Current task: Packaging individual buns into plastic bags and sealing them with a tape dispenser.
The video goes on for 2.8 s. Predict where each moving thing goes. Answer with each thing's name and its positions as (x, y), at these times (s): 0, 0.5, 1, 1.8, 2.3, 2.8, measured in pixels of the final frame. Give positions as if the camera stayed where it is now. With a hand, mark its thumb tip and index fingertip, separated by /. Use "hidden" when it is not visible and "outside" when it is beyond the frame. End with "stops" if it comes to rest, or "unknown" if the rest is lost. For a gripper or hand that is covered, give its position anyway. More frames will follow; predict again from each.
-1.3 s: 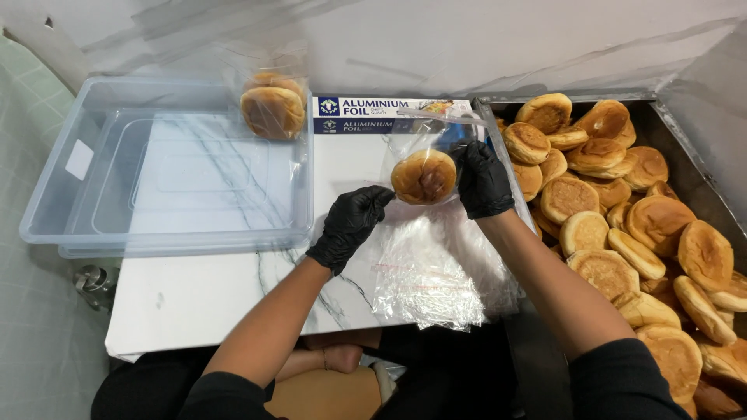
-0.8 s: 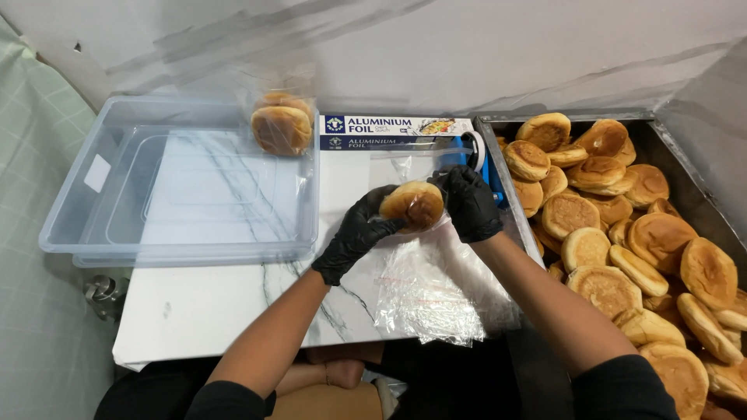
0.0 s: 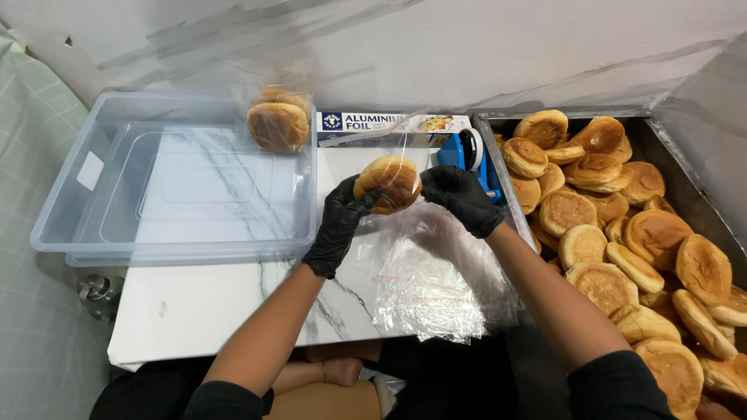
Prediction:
bun in a clear plastic bag: (388, 184) (383, 182) (390, 188) (411, 193) (226, 150) (276, 144)
left hand: (383, 187)/(373, 171) (378, 183)/(368, 168) (388, 189)/(377, 170) (402, 205)/(391, 177) (212, 156)/(205, 137) (253, 149)/(251, 125)
right hand: (419, 191)/(420, 178) (416, 194)/(416, 189) (434, 169)/(426, 166) (446, 162)/(442, 164) (438, 162)/(430, 171) (431, 165)/(424, 177)

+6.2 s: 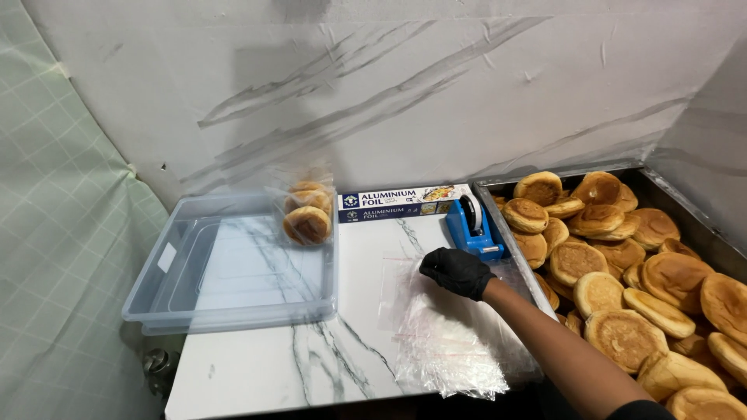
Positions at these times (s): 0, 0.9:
left hand: outside (414, 270)/(411, 248)
right hand: (421, 267)/(423, 264) (431, 282)/(428, 284)

